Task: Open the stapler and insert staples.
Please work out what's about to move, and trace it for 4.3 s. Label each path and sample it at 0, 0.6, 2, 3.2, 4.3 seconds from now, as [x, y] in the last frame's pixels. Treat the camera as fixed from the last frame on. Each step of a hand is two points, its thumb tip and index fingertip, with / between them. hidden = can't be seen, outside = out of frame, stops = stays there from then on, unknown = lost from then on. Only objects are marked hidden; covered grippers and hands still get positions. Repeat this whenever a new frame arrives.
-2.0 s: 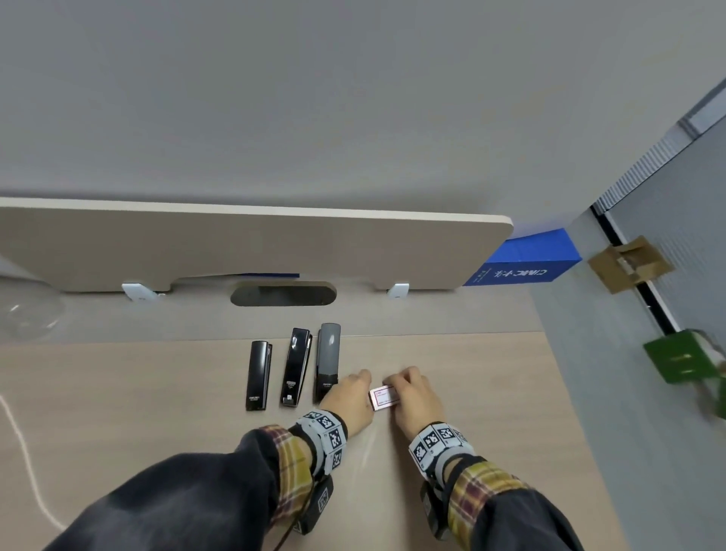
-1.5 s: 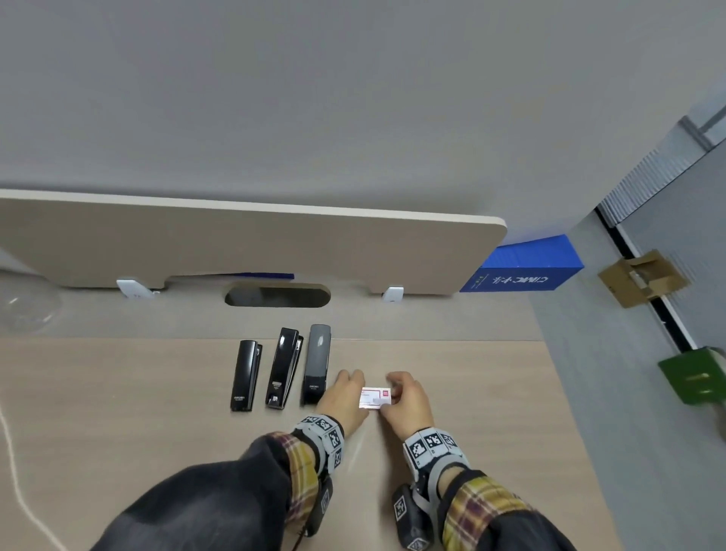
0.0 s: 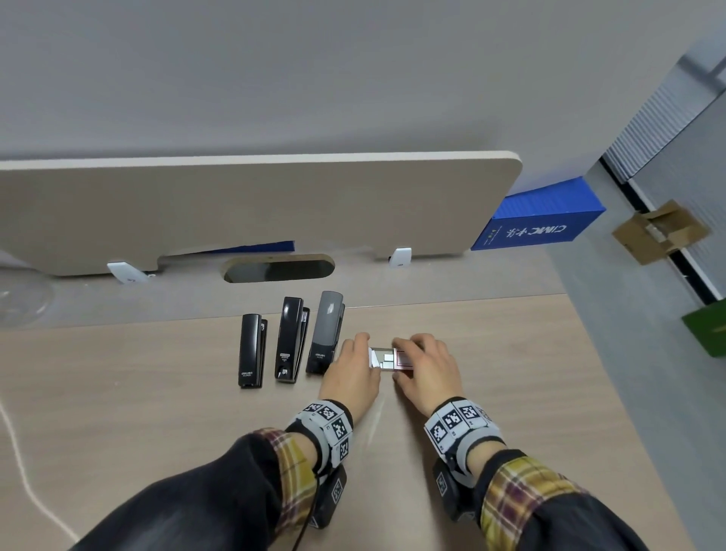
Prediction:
gray stapler: [326, 332] [346, 331] [313, 430] [323, 437] [323, 437]
strip of staples: hidden hidden hidden [370, 353] [362, 383]
left hand: [376, 364]/[370, 337] [332, 357]/[337, 298] [290, 404]/[285, 412] [358, 355]/[363, 345] [358, 383]/[371, 380]
right hand: [398, 373]/[396, 343] [375, 372]/[372, 351] [354, 428]/[360, 420] [374, 355]/[383, 357] [360, 389]/[361, 381]

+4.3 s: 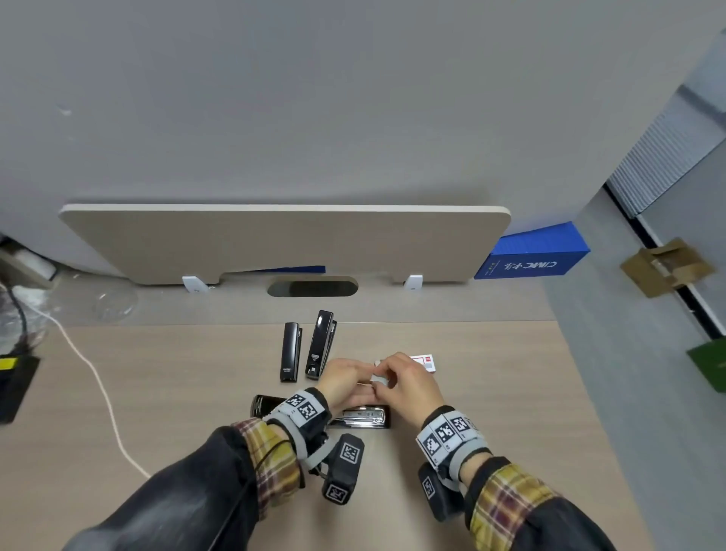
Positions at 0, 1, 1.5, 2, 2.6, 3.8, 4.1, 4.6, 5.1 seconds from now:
gray stapler: [356, 417] [356, 417] [356, 417] [356, 417] [356, 417] [356, 417] [356, 417] [340, 414] [335, 416]
strip of staples: [379, 379] [364, 395] [366, 393] [335, 377] [339, 380] [351, 387] [353, 387] hidden hidden
left hand: [376, 379]/[386, 378] [351, 390]/[354, 383] [356, 390]/[359, 389] [325, 379]/[329, 375] [326, 381]/[332, 377] [334, 383]/[350, 383] [344, 386]/[352, 386] [330, 413]/[339, 396] [319, 410]/[333, 402]
right hand: [377, 384]/[378, 378] [366, 401]/[366, 394] [357, 400]/[362, 394] [385, 396]/[383, 394] [371, 412]/[375, 411] [355, 380]/[351, 387] [360, 393]/[357, 387] [358, 409]/[360, 407] [354, 416]/[355, 412]

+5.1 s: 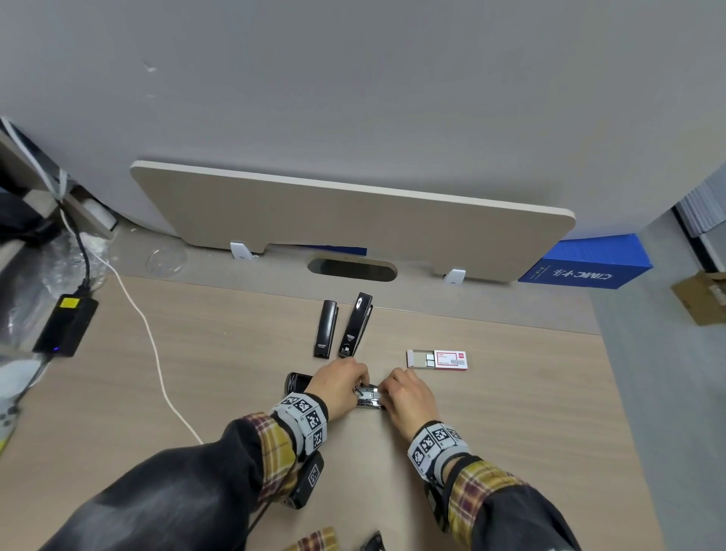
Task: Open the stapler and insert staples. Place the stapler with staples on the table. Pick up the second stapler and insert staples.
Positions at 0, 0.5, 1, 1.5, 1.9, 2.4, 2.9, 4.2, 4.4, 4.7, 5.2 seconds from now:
gray stapler: [365, 396] [364, 395] [362, 395] [378, 396] [404, 398] [393, 394] [383, 371] [383, 332] stops
large black stapler: [356, 325] [356, 325] [356, 325] [356, 325] [356, 325] [356, 325] [356, 325] [348, 382] [364, 412] [393, 419] [396, 415]
left hand: [351, 389]/[365, 384] [353, 388]/[365, 383] [311, 393]/[319, 377] [366, 392]/[367, 378] [399, 403]/[394, 384] [374, 400]/[380, 382] [388, 354]/[377, 358] [345, 389]/[342, 378] [357, 417]/[359, 401] [393, 429]/[394, 416] [398, 431]/[397, 412]
right hand: [383, 400]/[384, 396] [384, 412]/[375, 403] [416, 397]/[413, 389] [422, 410]/[404, 400] [442, 412]/[428, 404] [434, 405]/[422, 399] [374, 399]/[389, 388] [400, 385]/[395, 385] [394, 411]/[385, 398] [396, 433]/[401, 415] [400, 428]/[408, 418]

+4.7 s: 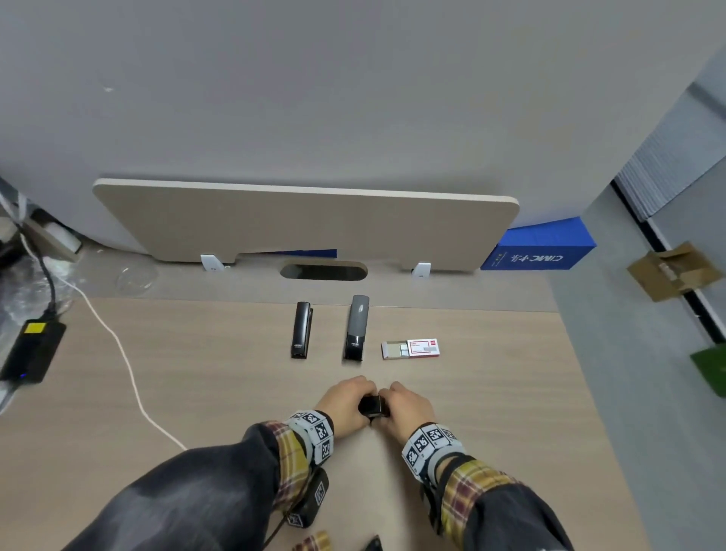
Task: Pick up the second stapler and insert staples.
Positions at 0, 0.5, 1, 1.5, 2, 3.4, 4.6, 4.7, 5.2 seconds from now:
large black stapler: [370, 406] [372, 402] [353, 409] [352, 409] [353, 409] [363, 386] stops
small white and red staple box: [411, 349] [411, 349] [411, 349] [411, 349] [411, 349] [397, 348] [400, 343] [400, 343] [396, 338]
left hand: [371, 416]/[372, 403] [376, 417]/[375, 400] [310, 411]/[327, 411] [322, 414]/[319, 406] [323, 413]/[317, 402] [367, 392]/[354, 377] stops
right hand: [375, 420]/[379, 403] [378, 415]/[386, 405] [394, 405]/[382, 401] [407, 396]/[394, 395] [403, 409]/[390, 398] [404, 340]/[405, 343] [401, 340]/[406, 338] [403, 340]/[406, 340] [398, 332]/[406, 336]

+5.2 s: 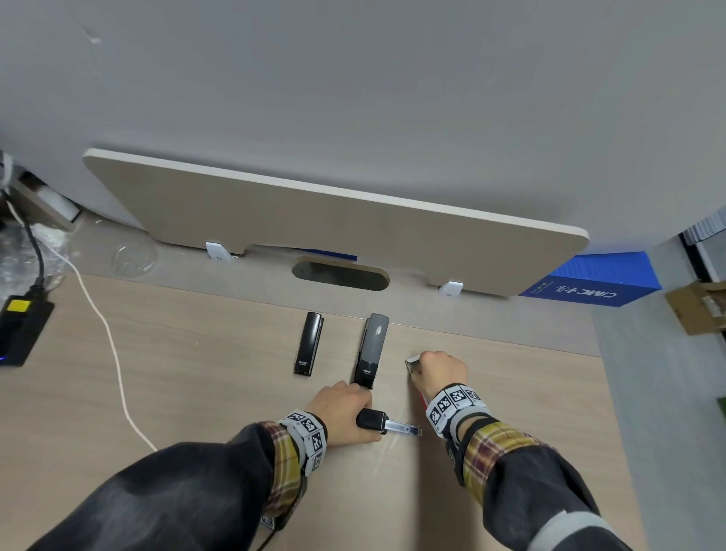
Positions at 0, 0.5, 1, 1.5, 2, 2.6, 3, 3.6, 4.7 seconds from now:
small white and red staple box: [414, 367] [412, 372] [428, 390] [424, 387] [420, 385] [411, 377] [430, 390] stops
strip of staples: hidden hidden [424, 370] [397, 382] [385, 375] [380, 373] [390, 384] [405, 402] [403, 432]
left hand: [379, 436]/[364, 413] [379, 436]/[363, 413] [383, 438]/[371, 406] [410, 387]/[398, 383] [390, 376]/[383, 386] [390, 374]/[385, 383] [385, 374]/[389, 384] [404, 408]/[392, 408] [390, 429]/[391, 413]
right hand: [417, 363]/[424, 366] [421, 369]/[420, 366] [426, 361]/[429, 370] [399, 375]/[402, 388] [430, 379]/[428, 382] [429, 372]/[425, 373] [414, 364]/[412, 366] [415, 404]/[406, 391] [414, 433]/[416, 425]

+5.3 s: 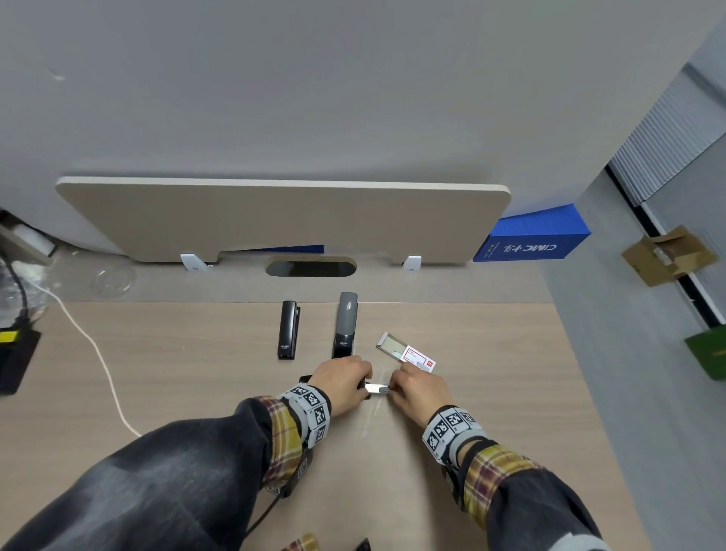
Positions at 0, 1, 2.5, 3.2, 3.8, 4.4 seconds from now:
left hand: [367, 384]/[368, 372] [369, 384]/[368, 372] [381, 375]/[368, 369] [368, 383]/[367, 372] [357, 357]/[372, 350] [370, 352]/[377, 342]
right hand: [392, 388]/[395, 385] [382, 393]/[387, 386] [392, 377]/[392, 375] [392, 388]/[390, 381] [388, 373]/[377, 359] [373, 363]/[373, 355]

